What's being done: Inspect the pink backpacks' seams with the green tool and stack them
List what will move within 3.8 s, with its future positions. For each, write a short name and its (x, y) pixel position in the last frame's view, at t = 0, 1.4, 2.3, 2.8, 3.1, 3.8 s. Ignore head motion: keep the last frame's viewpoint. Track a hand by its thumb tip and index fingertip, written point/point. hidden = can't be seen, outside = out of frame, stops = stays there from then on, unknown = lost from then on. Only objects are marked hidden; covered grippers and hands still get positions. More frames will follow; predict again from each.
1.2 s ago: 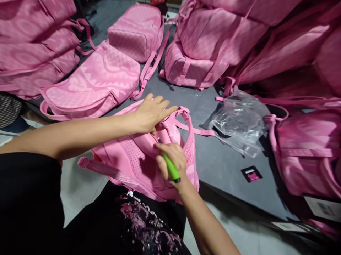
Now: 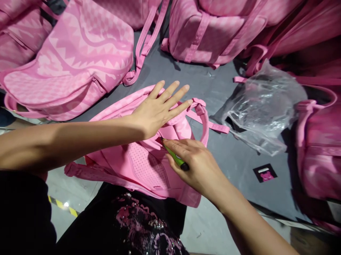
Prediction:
green pen-shaped tool: (175, 156) (168, 150) (158, 142) (156, 144) (158, 141) (149, 130)
left hand: (171, 124)/(191, 103) (169, 121)/(189, 104) (141, 115)/(176, 85) (137, 111)/(173, 87) (138, 109)/(176, 85) (139, 106)/(175, 85)
right hand: (167, 152)/(160, 144) (161, 146)/(157, 140) (152, 141)/(150, 128) (152, 139)/(149, 127) (152, 138)/(146, 127) (146, 130)/(140, 120)

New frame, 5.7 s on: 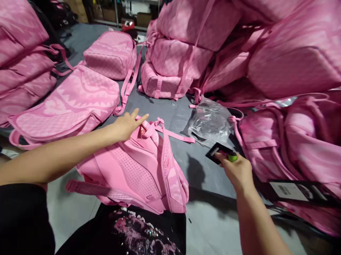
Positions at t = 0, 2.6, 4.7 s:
green pen-shaped tool: (232, 158) (131, 21) hidden
pink backpack: (136, 164) hidden (114, 37)
pink backpack: (67, 105) (67, 105) (145, 156)
left hand: (127, 135)/(147, 116) outside (141, 195)/(145, 180)
right hand: (214, 154)/(214, 156) (118, 29)/(113, 29) unknown

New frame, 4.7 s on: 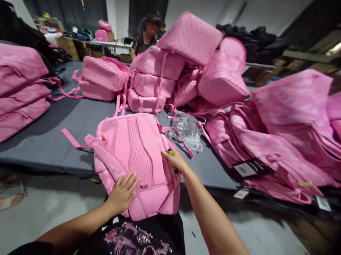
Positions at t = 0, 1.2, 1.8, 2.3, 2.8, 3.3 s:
green pen-shaped tool: hidden (157, 162) (169, 154) (166, 155) (163, 155) (164, 151)
pink backpack: (137, 163) (128, 162) (123, 147) (121, 143) stops
left hand: (136, 196)/(139, 181) (126, 136)/(118, 131) (145, 155)/(143, 155) (146, 154)/(145, 156) stops

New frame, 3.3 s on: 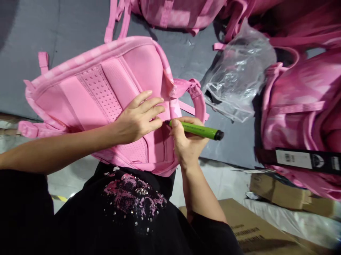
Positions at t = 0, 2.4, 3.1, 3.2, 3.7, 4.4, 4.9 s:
green pen-shaped tool: (195, 129) (152, 161) (156, 151) (165, 147) (164, 135) (164, 131) (161, 129)
pink backpack: (112, 103) (124, 150) (131, 146) (132, 143) (133, 139) (131, 136) (131, 134)
left hand: (157, 123)/(156, 122) (125, 110)/(118, 59) (142, 112)/(180, 85) (144, 109)/(178, 83) (145, 109)/(165, 75) (147, 102)/(163, 76) (146, 102)/(164, 77)
right hand: (172, 120)/(173, 123) (141, 148)/(133, 140) (146, 146)/(147, 136) (152, 142)/(152, 135) (152, 131)/(146, 126) (153, 129)/(148, 124) (150, 125)/(145, 121)

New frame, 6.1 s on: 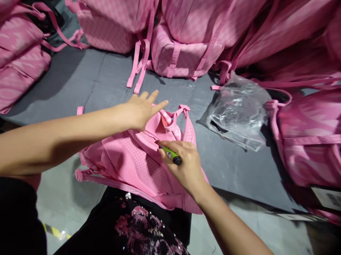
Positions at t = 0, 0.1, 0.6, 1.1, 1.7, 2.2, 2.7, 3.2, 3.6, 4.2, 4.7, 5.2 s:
green pen-shaped tool: (170, 154) (163, 150) (160, 146) (158, 141) (154, 139) (154, 139) (232, 140) (219, 131) (221, 143) (212, 146) (176, 156) (164, 156)
pink backpack: (141, 159) (143, 161) (145, 159) (148, 160) (146, 162) (137, 161) (133, 155) (136, 157) (137, 157) (144, 166) (139, 166) (139, 167)
black card with pink bear: hidden hidden hidden hidden hidden hidden hidden hidden hidden (182, 136) (157, 142) (146, 145)
left hand: (143, 130)/(168, 103) (139, 130)/(169, 99) (140, 123)/(167, 102) (138, 123)/(163, 100) (137, 123)/(162, 102) (138, 122)/(161, 102) (140, 118)/(159, 102) (139, 120)/(160, 102) (140, 122)/(159, 101) (136, 123)/(161, 102) (131, 127)/(144, 102) (126, 139)/(134, 108)
right hand: (160, 148)/(156, 144) (156, 146)/(152, 141) (152, 143)/(149, 136) (149, 139)/(148, 133) (147, 137)/(145, 131) (148, 137)/(144, 134) (232, 139)/(231, 132) (226, 133)/(221, 132) (220, 140)/(223, 139) (192, 139)/(191, 142) (173, 148)/(162, 147) (161, 155)/(151, 151)

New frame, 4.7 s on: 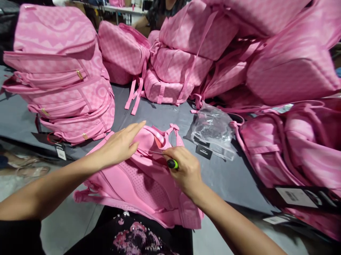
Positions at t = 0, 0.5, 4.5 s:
green pen-shaped tool: (172, 163) (163, 164) (205, 161)
pink backpack: (139, 178) (139, 180) outside
pink backpack: (56, 34) (56, 34) (153, 164)
black card with pink bear: (157, 152) (147, 156) hidden
left hand: (135, 141)/(145, 122) (133, 151)/(139, 127) unknown
right hand: (169, 157)/(161, 156) (160, 163)/(152, 160) (194, 156)/(194, 144)

